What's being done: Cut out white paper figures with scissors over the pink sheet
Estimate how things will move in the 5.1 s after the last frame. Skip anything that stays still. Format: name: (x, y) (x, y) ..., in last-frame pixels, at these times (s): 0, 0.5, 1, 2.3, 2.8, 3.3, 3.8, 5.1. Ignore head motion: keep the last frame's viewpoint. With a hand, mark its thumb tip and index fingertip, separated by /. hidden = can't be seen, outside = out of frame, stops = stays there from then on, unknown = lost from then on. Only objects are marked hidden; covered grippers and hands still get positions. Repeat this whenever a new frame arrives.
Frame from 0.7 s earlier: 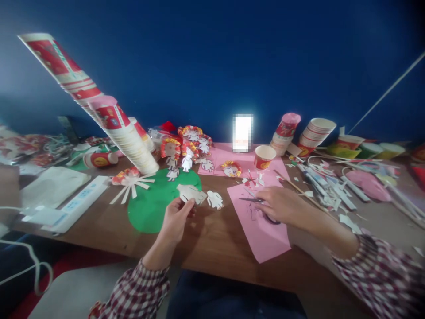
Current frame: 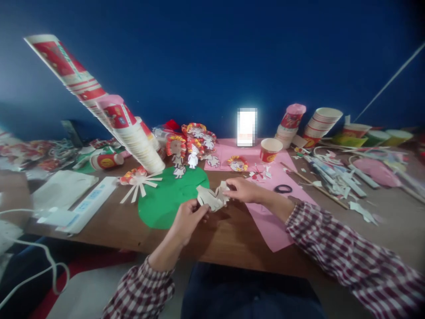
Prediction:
white paper piece: (209, 198) (237, 196) (239, 194) (241, 204) stops
white paper figure template: (222, 191) (245, 192) (258, 183) (236, 198) stops
left hand: (211, 204)/(211, 208) (237, 201)/(234, 204) (239, 199)/(237, 202) (234, 220)/(238, 214) stops
right hand: (225, 193)/(227, 194) (243, 189)/(246, 199) (260, 179)/(265, 186) (237, 194)/(238, 193) stops

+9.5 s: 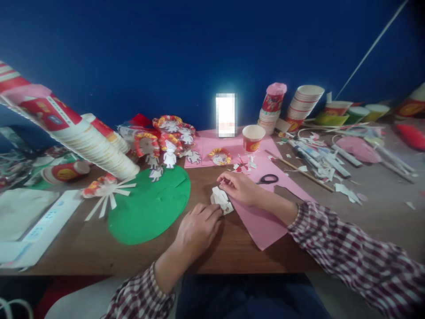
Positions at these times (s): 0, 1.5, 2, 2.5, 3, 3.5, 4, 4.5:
black and clear pen: hidden (313, 154) (283, 178) (241, 194) stops
right hand: (222, 186)/(219, 183) (317, 166)/(314, 162) (271, 180)/(270, 180) (230, 195)/(235, 195) (229, 201)/(229, 204) stops

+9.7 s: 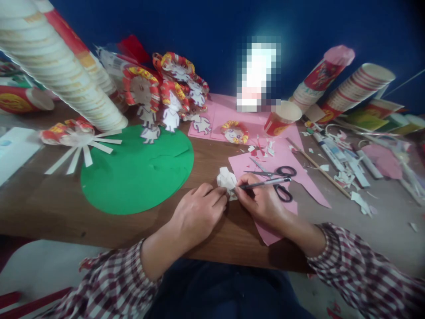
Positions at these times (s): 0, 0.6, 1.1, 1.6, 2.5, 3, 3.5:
white paper piece: (230, 191) (230, 191) (230, 191) (230, 191) (231, 186) (244, 186) (246, 187)
white paper figure template: (226, 179) (226, 179) (226, 179) (226, 179) (232, 174) (240, 172) (238, 172)
black and clear pen: (263, 183) (263, 183) (267, 173) (275, 163) stops
left hand: (223, 208)/(226, 200) (224, 208)/(227, 200) (224, 208)/(226, 201) (218, 187)/(210, 185) (234, 175)/(225, 180) (248, 177)/(238, 180) (246, 175)/(237, 178)
right hand: (239, 188)/(239, 192) (239, 189)/(239, 192) (247, 180)/(247, 185) (285, 172)/(266, 161) (246, 194)/(249, 182) (253, 197)/(254, 187) (258, 197)/(257, 190)

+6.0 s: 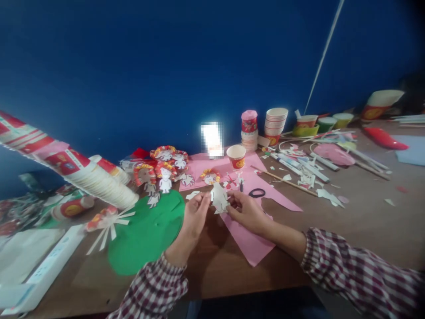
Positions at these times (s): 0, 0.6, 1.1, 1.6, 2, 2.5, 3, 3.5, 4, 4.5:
black-handled scissors: (254, 194) (254, 194) (254, 194) (254, 194) (254, 194) (254, 194) (251, 198) (257, 199) (278, 197) (234, 189)
white paper piece: (220, 199) (218, 188) (210, 188) (208, 187) (209, 188) (208, 187) (208, 187) (208, 187) (208, 187) (197, 183)
left hand: (209, 195)/(213, 198) (214, 192)/(217, 190) (207, 190)/(209, 190) (205, 190)/(207, 189) (207, 190)/(209, 190) (206, 190)/(209, 192) (205, 190)/(209, 191) (205, 191)/(209, 191) (205, 190)/(209, 192) (197, 186)/(197, 188)
right hand: (227, 208)/(221, 199) (234, 190)/(231, 185) (242, 205)/(236, 205) (256, 206)/(253, 201) (257, 203)/(254, 200) (260, 202)/(256, 199) (255, 205)/(254, 200) (267, 197)/(267, 201) (292, 197)/(271, 186) (223, 196)/(224, 188)

